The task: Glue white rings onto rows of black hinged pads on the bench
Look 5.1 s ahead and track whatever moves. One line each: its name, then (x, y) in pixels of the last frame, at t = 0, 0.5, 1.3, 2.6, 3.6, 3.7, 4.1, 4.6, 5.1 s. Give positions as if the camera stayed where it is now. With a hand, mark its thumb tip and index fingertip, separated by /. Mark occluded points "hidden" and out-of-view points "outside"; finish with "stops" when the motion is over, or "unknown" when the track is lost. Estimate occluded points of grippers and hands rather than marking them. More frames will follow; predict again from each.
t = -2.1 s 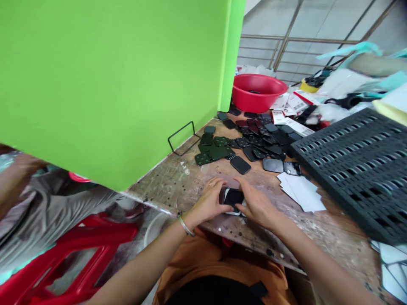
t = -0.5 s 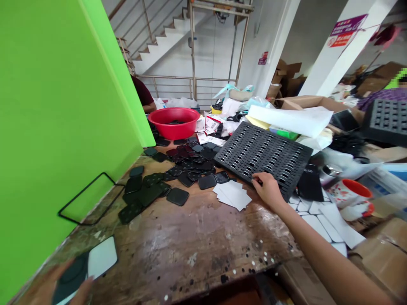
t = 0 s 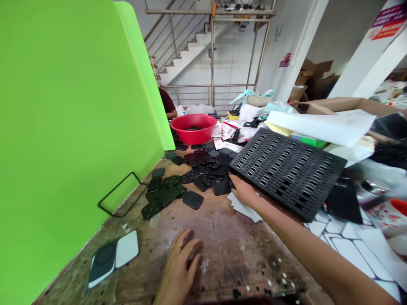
black hinged pad: (225, 186) (186, 225) (174, 252) (150, 267) stops
black hinged pad: hidden hidden (203, 204) (196, 276) (185, 264) stops
black hinged pad: (193, 200) (193, 200) (193, 200) (184, 203) (229, 233) (224, 240) (220, 249) (209, 257) (209, 257)
black hinged pad: hidden hidden hidden hidden hidden hidden (206, 185) (227, 205) (237, 252)
left hand: (195, 254)/(199, 243) (189, 249)/(190, 233) (204, 287)/(202, 267) (204, 289)/(206, 257) (195, 287)/(197, 250) (194, 285)/(196, 249) (227, 284)/(221, 246) (221, 297)/(220, 255) (178, 262)/(177, 241)
right hand: (234, 189)/(228, 178) (202, 236)/(198, 237) (212, 207)/(209, 204) (194, 208)/(190, 200) (231, 251)/(218, 236) (224, 274)/(214, 255) (207, 188)/(211, 186) (237, 219)/(230, 212) (248, 277)/(235, 252)

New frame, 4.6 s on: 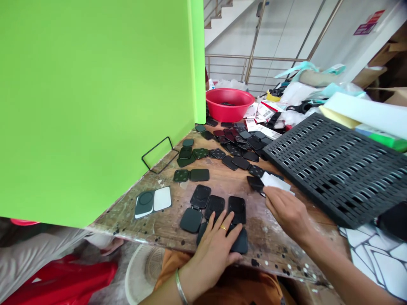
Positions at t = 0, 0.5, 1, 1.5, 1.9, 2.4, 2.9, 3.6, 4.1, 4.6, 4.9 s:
black hinged pad: (196, 208) (196, 208) (196, 208) (196, 208) (196, 208) (196, 208) (196, 208) (196, 208) (196, 208) (188, 214) (194, 212)
black hinged pad: (257, 185) (260, 228) (267, 217) (253, 223) (254, 225) stops
black hinged pad: (247, 166) (247, 166) (247, 166) (247, 166) (246, 167) (247, 165) (279, 219) (275, 238) (274, 241) stops
dark green hinged pad: (191, 175) (191, 175) (191, 175) (191, 175) (191, 175) (191, 175) (191, 175) (191, 175) (191, 176) (203, 173) (263, 186)
left hand: (239, 257)/(244, 225) (203, 219)/(203, 202) (213, 224)/(211, 208) (234, 241)/(239, 219) (262, 249)/(258, 220) (255, 250)/(257, 224) (258, 249)/(257, 222) (255, 252)/(258, 225) (218, 239)/(223, 218) (192, 224)/(195, 209) (202, 218)/(204, 203)
right hand: (267, 200)/(260, 192) (268, 251)/(260, 227) (277, 238)/(269, 213) (265, 233)/(259, 225) (248, 171)/(250, 165) (247, 170)/(248, 161) (290, 237)/(276, 218) (271, 224)/(266, 214) (201, 179)/(197, 172) (208, 170)/(205, 171) (280, 187)/(272, 182)

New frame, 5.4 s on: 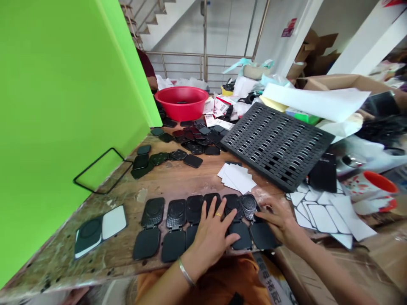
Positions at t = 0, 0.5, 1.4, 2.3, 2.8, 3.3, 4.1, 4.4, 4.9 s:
black hinged pad: (256, 220) (244, 222) stops
white glue bottle: (371, 206) (371, 206) (371, 206) (325, 193) (298, 186) (263, 191) (251, 188) (252, 187) (251, 197)
left hand: (235, 237)/(237, 211) (217, 240)/(221, 211) unknown
right hand: (267, 217)/(255, 214) (247, 225)/(240, 213) (277, 200)/(273, 200) unknown

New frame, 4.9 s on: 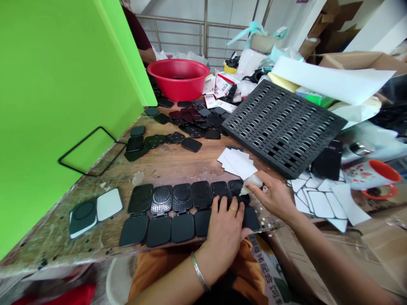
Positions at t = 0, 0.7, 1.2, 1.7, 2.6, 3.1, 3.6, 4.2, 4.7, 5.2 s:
white glue bottle: (252, 183) (258, 176) (247, 178) (230, 175) (225, 176) (224, 180) (201, 178) (189, 191) (209, 180) (182, 183)
left hand: (251, 229)/(244, 203) (252, 229)/(245, 203) (231, 233)/(226, 209) (227, 234)/(223, 210) (228, 233)/(223, 210) (211, 233)/(208, 209) (207, 235)/(203, 212) (208, 234)/(203, 211) (208, 235)/(204, 211) (186, 237)/(181, 217)
right hand: (248, 184)/(253, 187) (256, 175)/(259, 176) (248, 172)/(248, 176) (231, 171)/(235, 176) (226, 173)/(234, 178) (230, 171)/(232, 175) (208, 171)/(214, 175) (199, 183)/(205, 187) (215, 172)/(223, 176) (193, 172)/(197, 175)

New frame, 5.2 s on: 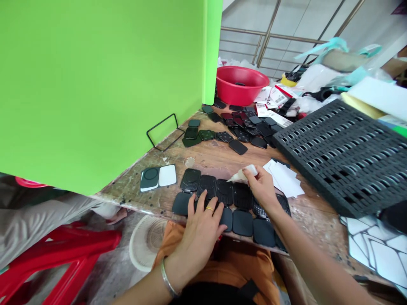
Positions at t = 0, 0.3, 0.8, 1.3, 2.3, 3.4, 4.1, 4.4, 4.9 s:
white glue bottle: (244, 175) (237, 173) (229, 183) (239, 174) (214, 169) (219, 170) (188, 166) (183, 177) (182, 165)
left hand: (225, 224)/(223, 205) (226, 224)/(224, 205) (226, 224)/(224, 205) (226, 225)/(224, 204) (206, 217)/(206, 199) (197, 212)/(196, 193) (190, 215)/(189, 197) stops
right hand: (244, 169)/(244, 173) (238, 169)/(240, 174) (230, 182)/(233, 185) (239, 172)/(244, 177) (219, 167)/(223, 172) (226, 164)/(228, 168) (199, 164)/(204, 167) (195, 176)/(201, 179) (194, 163)/(201, 167)

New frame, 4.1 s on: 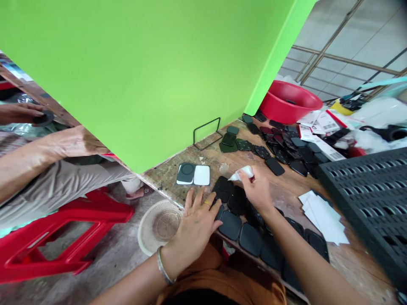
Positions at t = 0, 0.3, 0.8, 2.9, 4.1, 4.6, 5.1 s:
white glue bottle: (242, 174) (239, 184) (237, 171) outside outside stops
left hand: (221, 220)/(222, 201) (220, 220)/(222, 202) (220, 221)/(222, 202) (244, 222)/(249, 209) (307, 264)/(313, 245) (321, 262)/(322, 244) (302, 256)/(309, 239)
right hand: (241, 172)/(243, 176) (236, 183)/(240, 188) (235, 170)/(241, 175) outside (343, 255)/(334, 245) (336, 256)/(324, 246) outside

